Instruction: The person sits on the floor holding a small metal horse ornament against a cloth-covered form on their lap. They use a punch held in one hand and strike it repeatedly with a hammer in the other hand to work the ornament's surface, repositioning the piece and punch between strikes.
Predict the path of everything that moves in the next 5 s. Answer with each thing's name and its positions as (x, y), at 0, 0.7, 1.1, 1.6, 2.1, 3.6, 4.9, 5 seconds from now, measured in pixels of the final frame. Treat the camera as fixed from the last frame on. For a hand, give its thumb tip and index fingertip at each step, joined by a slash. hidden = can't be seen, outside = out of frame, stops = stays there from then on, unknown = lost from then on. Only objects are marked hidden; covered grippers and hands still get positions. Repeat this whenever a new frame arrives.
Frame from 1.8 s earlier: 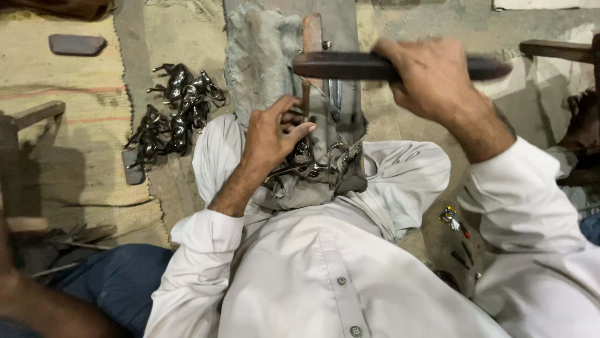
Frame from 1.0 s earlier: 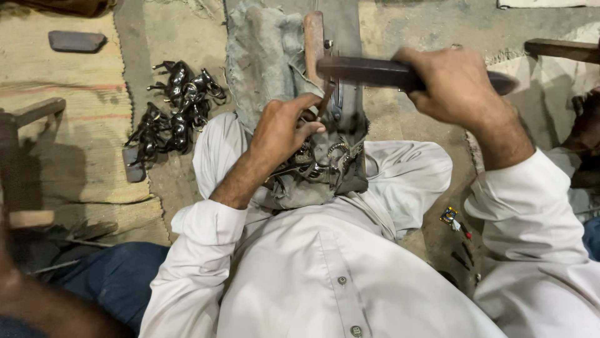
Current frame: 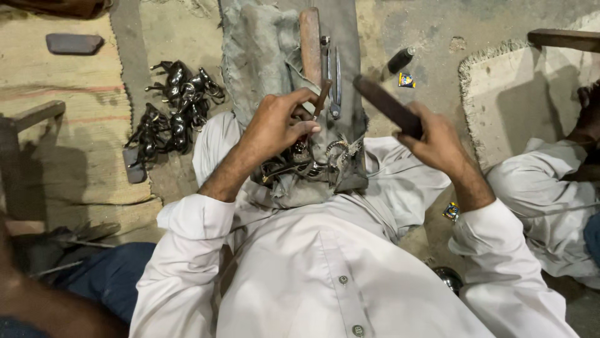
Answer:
dark wooden striking stick: (403, 118) (411, 85) (411, 76) (417, 88) (418, 115) (419, 58) (414, 125) (414, 133)
small metal punch: (321, 101) (317, 105) (331, 103) (336, 103) (351, 118) (314, 109) (350, 119) (351, 120)
left hand: (319, 126)/(318, 102) (323, 124)/(315, 100) (330, 127)/(328, 100) (331, 129)/(331, 101) (333, 138)/(344, 121) (320, 129)/(305, 111) (335, 141)/(344, 117) (332, 142)/(342, 121)
right hand: (396, 136)/(405, 115) (408, 98)/(396, 72) (415, 97)/(411, 73) (411, 109)/(421, 85) (401, 141)/(411, 121) (412, 73)/(408, 51) (405, 140)/(415, 122) (402, 146)/(411, 127)

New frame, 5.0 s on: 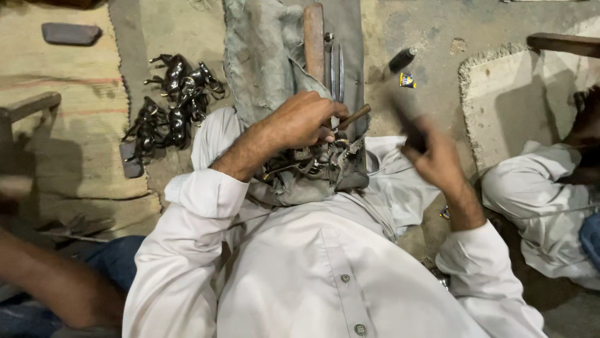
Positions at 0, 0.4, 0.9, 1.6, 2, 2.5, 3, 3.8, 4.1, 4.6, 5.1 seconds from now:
dark wooden striking stick: (412, 133) (401, 120) (411, 86) (401, 114) (427, 93) (420, 95) (417, 75) (383, 93) (405, 82) (437, 77) (425, 88)
small metal punch: (351, 119) (296, 114) (297, 113) (300, 112) (336, 110) (326, 109) hidden hidden hidden (327, 114) (315, 118)
left hand: (331, 140)/(341, 120) (307, 130)/(294, 116) (311, 141)/(299, 124) (312, 126)/(308, 102) (328, 134)/(328, 108) (322, 130)/(316, 110) (306, 138)/(296, 121) (298, 140)/(289, 136) (295, 133)/(275, 121) (321, 135)/(319, 112) (314, 132)/(310, 111)
right hand: (401, 146)/(410, 127) (399, 133)/(402, 111) (396, 81)/(382, 73) (391, 133)/(399, 112) (403, 121)/(412, 101) (420, 102)/(417, 79) (394, 75)/(384, 65) (371, 89)/(364, 76) (378, 79)/(364, 70) (418, 92)/(429, 73) (422, 89)/(416, 69)

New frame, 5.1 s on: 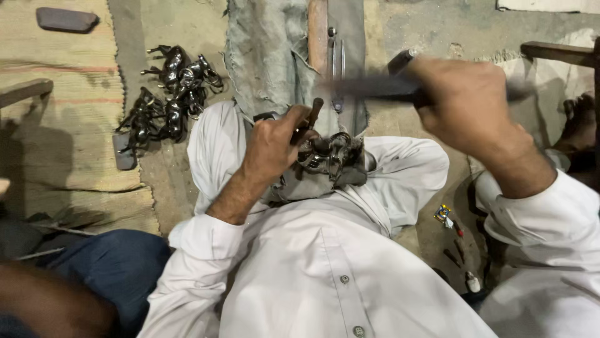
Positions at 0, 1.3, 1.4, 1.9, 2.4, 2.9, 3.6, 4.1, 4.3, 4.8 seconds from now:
dark wooden striking stick: (422, 90) (387, 81) (382, 89) (379, 92) (414, 47) (413, 98) (424, 97) (410, 73) (385, 56) (395, 59)
small metal punch: (313, 116) (268, 132) (260, 126) (273, 130) (286, 134) (320, 114) (324, 110) (305, 111) (298, 112) (281, 133)
left hand: (311, 130)/(308, 109) (292, 132)/(275, 129) (283, 131)/(268, 123) (297, 131)/(281, 119) (300, 132)/(289, 122) (320, 134)/(319, 110) (320, 131)/(318, 111) (310, 128)/(298, 110) (305, 128)/(291, 115) (300, 138)/(286, 129)
right hand: (420, 91)/(414, 70) (391, 96)/(384, 70) (384, 110)/(383, 81) (375, 97)/(362, 73) (375, 49)/(358, 38) (415, 110)/(413, 86) (423, 102)/(420, 79) (401, 79)/(393, 52) (387, 67)/(378, 45) (378, 62)/(353, 54)

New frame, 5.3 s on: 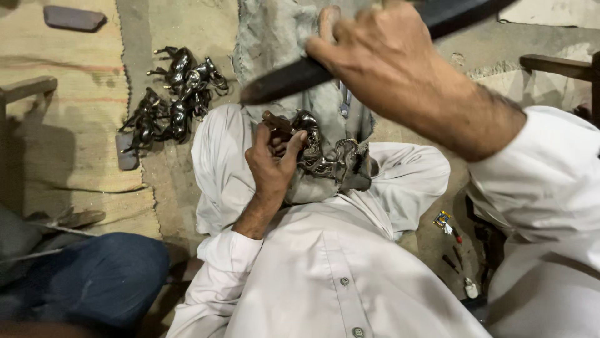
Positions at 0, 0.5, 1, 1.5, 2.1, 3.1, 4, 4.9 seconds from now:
dark wooden striking stick: (375, 49) (446, 64) (440, 76) (409, 44) (385, 53) (395, 45) (436, 86) (369, 40)
small metal punch: (280, 126) (286, 120) (324, 117) (304, 115) (281, 119) (312, 111) (315, 113) (287, 107)
left hand: (302, 132)/(284, 130) (306, 126)/(299, 116) (320, 139)/(320, 113) (313, 134)/(302, 112) (299, 129)/(284, 122) (318, 132)/(309, 105) (314, 136)/(310, 108) (303, 125)/(292, 110)
right hand: (339, 48)/(322, 36) (412, 76)/(400, 68) (422, 99)/(431, 77) (404, 68)/(405, 35) (375, 61)/(358, 43) (407, 72)/(396, 39) (426, 95)/(412, 70) (352, 41)/(326, 22)

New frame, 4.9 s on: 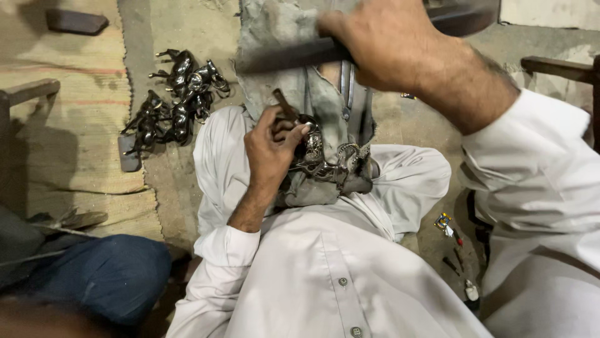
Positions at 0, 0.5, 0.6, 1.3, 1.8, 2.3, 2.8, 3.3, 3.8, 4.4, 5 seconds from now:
dark wooden striking stick: (370, 42) (402, 54) (426, 63) (427, 96) (404, 90) (345, 52) (402, 44) (437, 52) (432, 101) (429, 118) (373, 62)
small metal punch: (288, 109) (308, 104) (313, 103) (324, 112) (285, 107) (280, 116) (299, 102) (326, 106) (337, 114) (334, 114) (287, 108)
left hand: (304, 126)/(293, 112) (314, 127)/(306, 99) (314, 128)/(309, 101) (319, 132)/(323, 105) (304, 123)/(292, 105) (303, 126)/(281, 118) (312, 126)/(301, 102) (321, 129)/(325, 102) (327, 138)/(335, 111) (324, 136)/(334, 114) (304, 123)/(288, 115)
right hand: (353, 43)/(328, 25) (403, 71)/(394, 36) (414, 80)/(405, 46) (422, 96)/(425, 76) (406, 104)/(398, 77) (340, 60)/(330, 38) (377, 53)/(363, 34) (416, 91)/(431, 64) (425, 110)/(431, 86) (425, 127)/(423, 104) (376, 71)/(370, 50)

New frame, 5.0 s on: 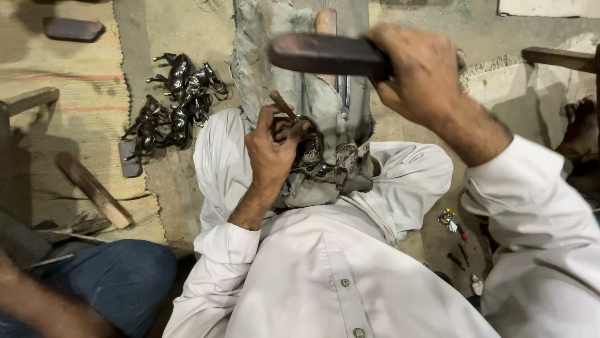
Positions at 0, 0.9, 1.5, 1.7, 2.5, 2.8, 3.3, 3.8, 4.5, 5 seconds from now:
dark wooden striking stick: (370, 58) (424, 70) (424, 122) (447, 102) (415, 119) (431, 90) (435, 125) (426, 107) (411, 101) (385, 155)
small metal punch: (286, 108) (327, 102) (341, 118) (342, 112) (322, 105) (331, 111) (339, 111) (330, 107) (263, 100) (258, 106)
left hand: (303, 123)/(287, 115) (324, 128)/(328, 99) (330, 139)/(341, 112) (329, 135)/(342, 113) (324, 130)/(320, 107) (328, 133)/(331, 106) (331, 132)/(339, 105) (326, 131)/(332, 103) (279, 119)/(269, 98) (277, 122)/(265, 102)
right hand: (374, 68)/(367, 47) (425, 93)/(423, 67) (428, 131)/(427, 110) (431, 118)/(446, 101) (409, 129)/(412, 106) (426, 102)/(423, 75) (428, 131)/(432, 109) (420, 115)/(422, 89) (395, 114)/(404, 101) (361, 146)/(366, 149)

